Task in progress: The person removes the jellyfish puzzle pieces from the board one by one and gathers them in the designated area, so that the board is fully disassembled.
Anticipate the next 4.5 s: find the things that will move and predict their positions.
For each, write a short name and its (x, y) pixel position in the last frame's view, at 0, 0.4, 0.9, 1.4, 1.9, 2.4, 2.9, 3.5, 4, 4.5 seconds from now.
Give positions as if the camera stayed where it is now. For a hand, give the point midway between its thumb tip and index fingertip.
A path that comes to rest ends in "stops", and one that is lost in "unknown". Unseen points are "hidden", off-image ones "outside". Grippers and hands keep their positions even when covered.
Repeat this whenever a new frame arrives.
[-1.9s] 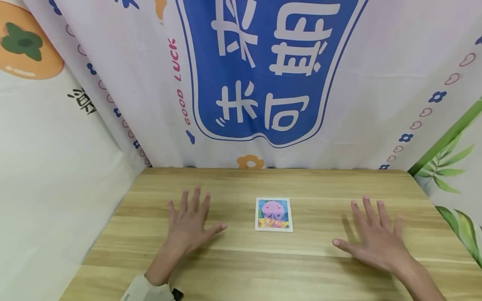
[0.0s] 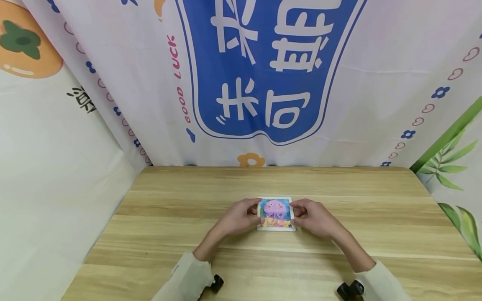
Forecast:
left hand: (256, 209) (258, 213) (259, 215) (258, 214) (256, 221) (257, 227) stops
right hand: (283, 213) (285, 216) (285, 217) (285, 213) (273, 207) (262, 207) stops

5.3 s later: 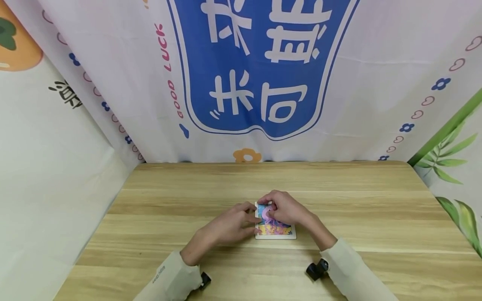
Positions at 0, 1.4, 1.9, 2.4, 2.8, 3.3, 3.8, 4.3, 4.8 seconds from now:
light blue and pink corner puzzle piece: (263, 210) (263, 208) (263, 207) (275, 206) (286, 207) (300, 206) (309, 207) stops
right hand: (256, 207) (257, 205) (258, 203) (270, 202) (280, 202) (295, 200) (304, 202) stops

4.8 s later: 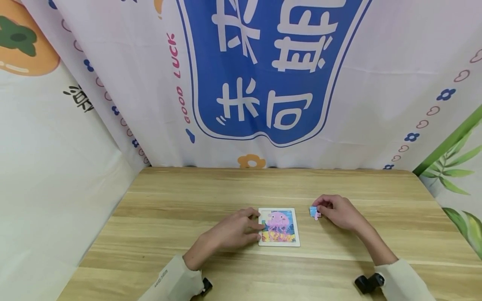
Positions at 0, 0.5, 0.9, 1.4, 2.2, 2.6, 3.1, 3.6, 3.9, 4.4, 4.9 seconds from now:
right hand: (308, 208) (308, 205) (307, 205) (306, 204) (277, 210) (272, 213) stops

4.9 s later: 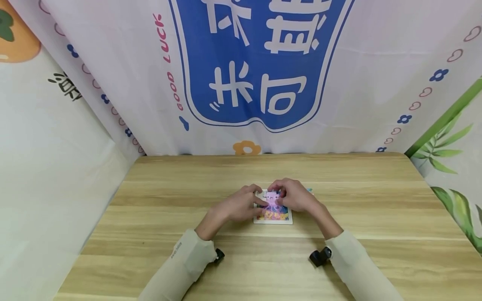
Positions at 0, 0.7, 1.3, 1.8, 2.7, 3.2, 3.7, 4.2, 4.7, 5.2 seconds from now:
pink jellyfish face puzzle piece: (272, 196) (273, 196) (281, 196) (297, 194) (318, 197) (322, 195) stops
right hand: (266, 196) (267, 191) (276, 190) (292, 190) (314, 193) stops

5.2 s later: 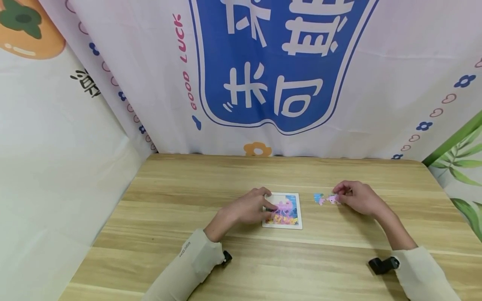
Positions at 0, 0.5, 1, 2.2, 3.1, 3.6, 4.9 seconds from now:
darker blue and pink corner puzzle piece: (291, 201) (291, 201) (291, 201) (291, 200) (291, 199) (292, 199) (326, 201)
right hand: (328, 196) (304, 194) (289, 198) (283, 201) (283, 198) (286, 195) (318, 196)

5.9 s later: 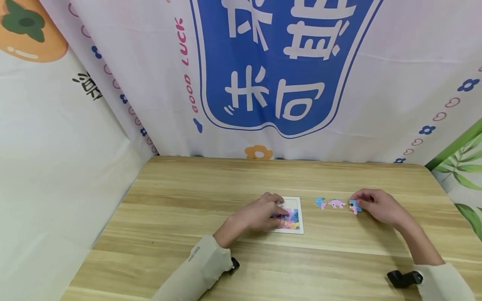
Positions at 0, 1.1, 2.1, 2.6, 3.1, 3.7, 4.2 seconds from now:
left hand: (278, 218) (279, 219) (279, 219) (279, 219) (277, 218) (263, 225) (260, 231)
right hand: (346, 201) (343, 201) (344, 201) (344, 201) (342, 200) (307, 202) (283, 207)

